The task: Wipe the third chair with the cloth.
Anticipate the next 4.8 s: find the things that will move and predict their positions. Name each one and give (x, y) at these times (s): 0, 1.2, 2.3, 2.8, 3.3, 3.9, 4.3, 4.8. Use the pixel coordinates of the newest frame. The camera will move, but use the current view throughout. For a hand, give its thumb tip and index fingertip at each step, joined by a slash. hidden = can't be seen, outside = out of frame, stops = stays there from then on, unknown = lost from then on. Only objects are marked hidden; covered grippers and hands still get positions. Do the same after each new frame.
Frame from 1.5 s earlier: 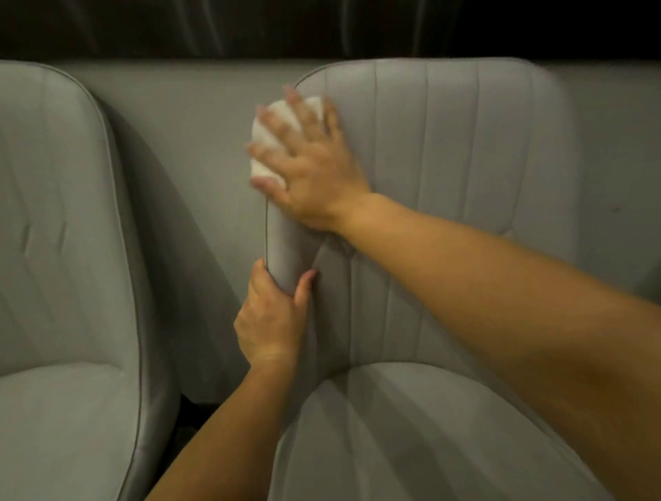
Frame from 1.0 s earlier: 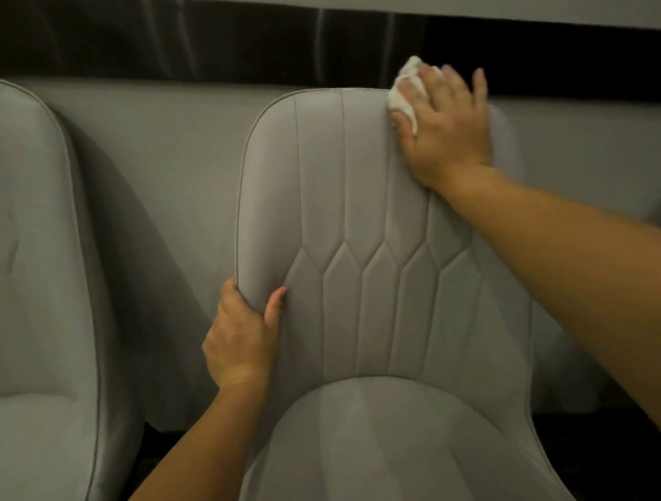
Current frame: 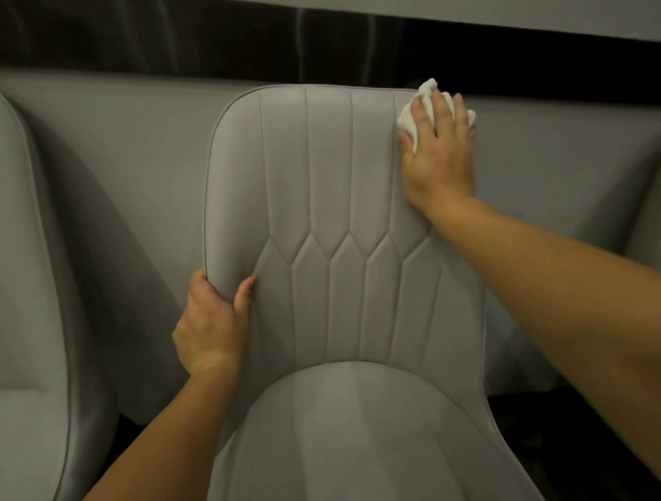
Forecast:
white cloth: (430, 114) (329, 266) outside (194, 461) outside outside outside (371, 414)
left hand: (249, 275)/(207, 277) (228, 419)/(204, 425) outside/(19, 472) outside/(20, 471) outside/(21, 472) outside/(21, 473) outside/(18, 476) outside/(241, 454)
right hand: (404, 133)/(420, 102) (309, 284)/(317, 254) outside outside/(177, 477) outside outside outside (356, 448)/(354, 409)

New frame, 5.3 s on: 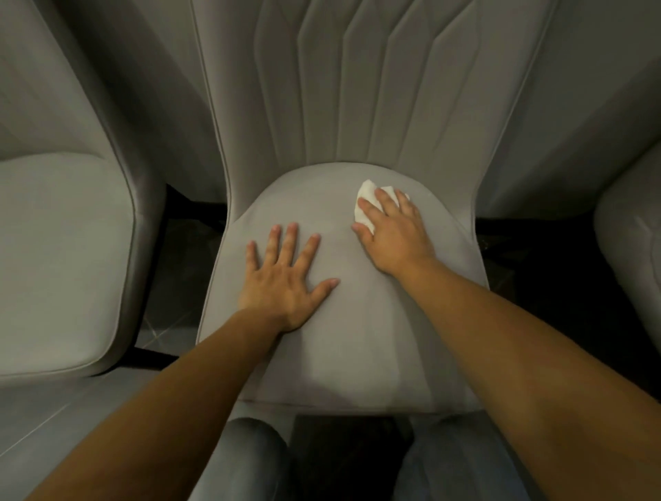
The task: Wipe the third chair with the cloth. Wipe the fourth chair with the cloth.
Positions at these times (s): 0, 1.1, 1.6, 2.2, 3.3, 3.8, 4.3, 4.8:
white cloth: (376, 205) hidden hidden hidden outside outside outside outside

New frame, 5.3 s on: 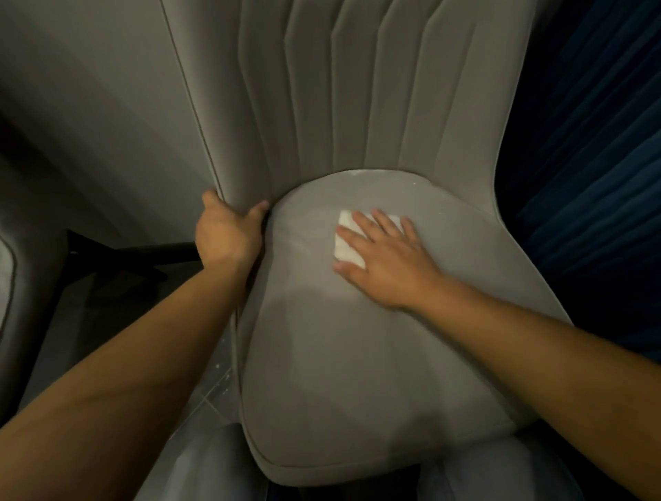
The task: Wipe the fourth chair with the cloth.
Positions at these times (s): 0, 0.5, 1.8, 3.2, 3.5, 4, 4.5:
white cloth: (358, 237) (377, 296) (384, 175) (408, 331) (442, 334) (466, 307) (435, 201)
left hand: (263, 197)/(226, 201) (255, 141)/(217, 161) (244, 142)/(210, 150) (242, 142)/(204, 152) (248, 145)/(203, 147) (261, 164)/(209, 163) (265, 184)/(218, 183)
right hand: (337, 261)/(341, 225) (357, 340)/(351, 285) (370, 184)/(391, 166) (382, 367)/(397, 319) (429, 358)/(435, 323) (421, 331)/(448, 290) (405, 210)/(419, 197)

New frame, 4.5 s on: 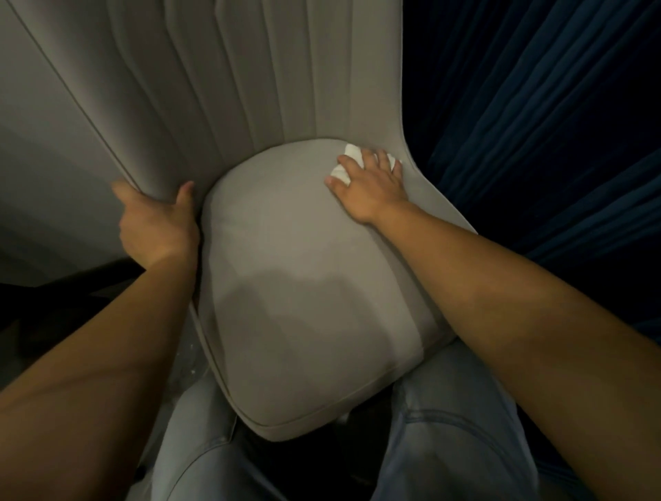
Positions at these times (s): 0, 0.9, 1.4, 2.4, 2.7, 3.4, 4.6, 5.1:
white cloth: (355, 164) (340, 325) (450, 258) (240, 240) (216, 229) (68, 107) (187, 319) (172, 299)
left hand: (186, 181)/(133, 191) (184, 183)/(131, 191) (186, 184)/(131, 189) (199, 302)/(207, 307) (202, 312)/(217, 320) (198, 309)/(213, 323) (116, 55)/(32, 51) (100, 52)/(35, 56)
right hand: (330, 178)/(341, 162) (314, 359)/(318, 322) (432, 277)/(435, 247) (216, 263)/(220, 235) (195, 251)/(196, 225) (67, 155)/(64, 116) (161, 378)/(173, 358) (139, 350)/(172, 340)

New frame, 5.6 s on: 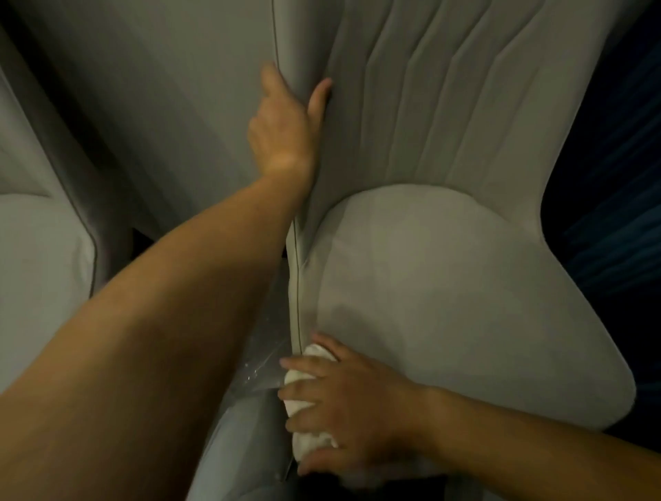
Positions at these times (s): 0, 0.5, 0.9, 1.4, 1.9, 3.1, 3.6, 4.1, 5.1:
white cloth: (308, 399) (314, 274) (444, 184) outside outside outside outside outside (415, 138)
left hand: (322, 79)/(273, 77) (323, 129)/(285, 142) (323, 215)/(299, 229) (317, 207)/(300, 221) (311, 197)/(288, 202) (311, 201)/(288, 207) (311, 202)/(289, 211) (312, 200)/(287, 206) (310, 201)/(284, 209)
right hand: (304, 455)/(293, 419) (311, 294)/(303, 265) (442, 174)/(439, 183) outside outside outside outside (305, 14)/outside (392, 157)/(399, 123)

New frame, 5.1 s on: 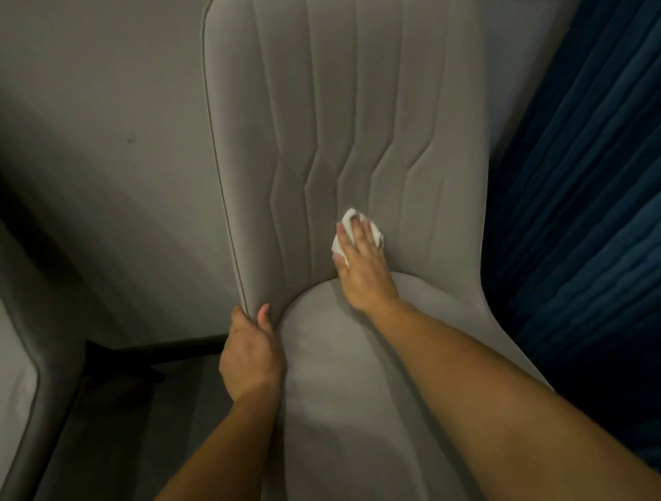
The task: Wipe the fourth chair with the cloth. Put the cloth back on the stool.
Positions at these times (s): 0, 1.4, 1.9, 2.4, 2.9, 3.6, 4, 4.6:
white cloth: (356, 237) (508, 303) hidden hidden hidden hidden hidden hidden
left hand: (263, 306)/(241, 313) (276, 364)/(252, 316) unknown
right hand: (338, 255)/(341, 226) (442, 256)/(431, 281) unknown

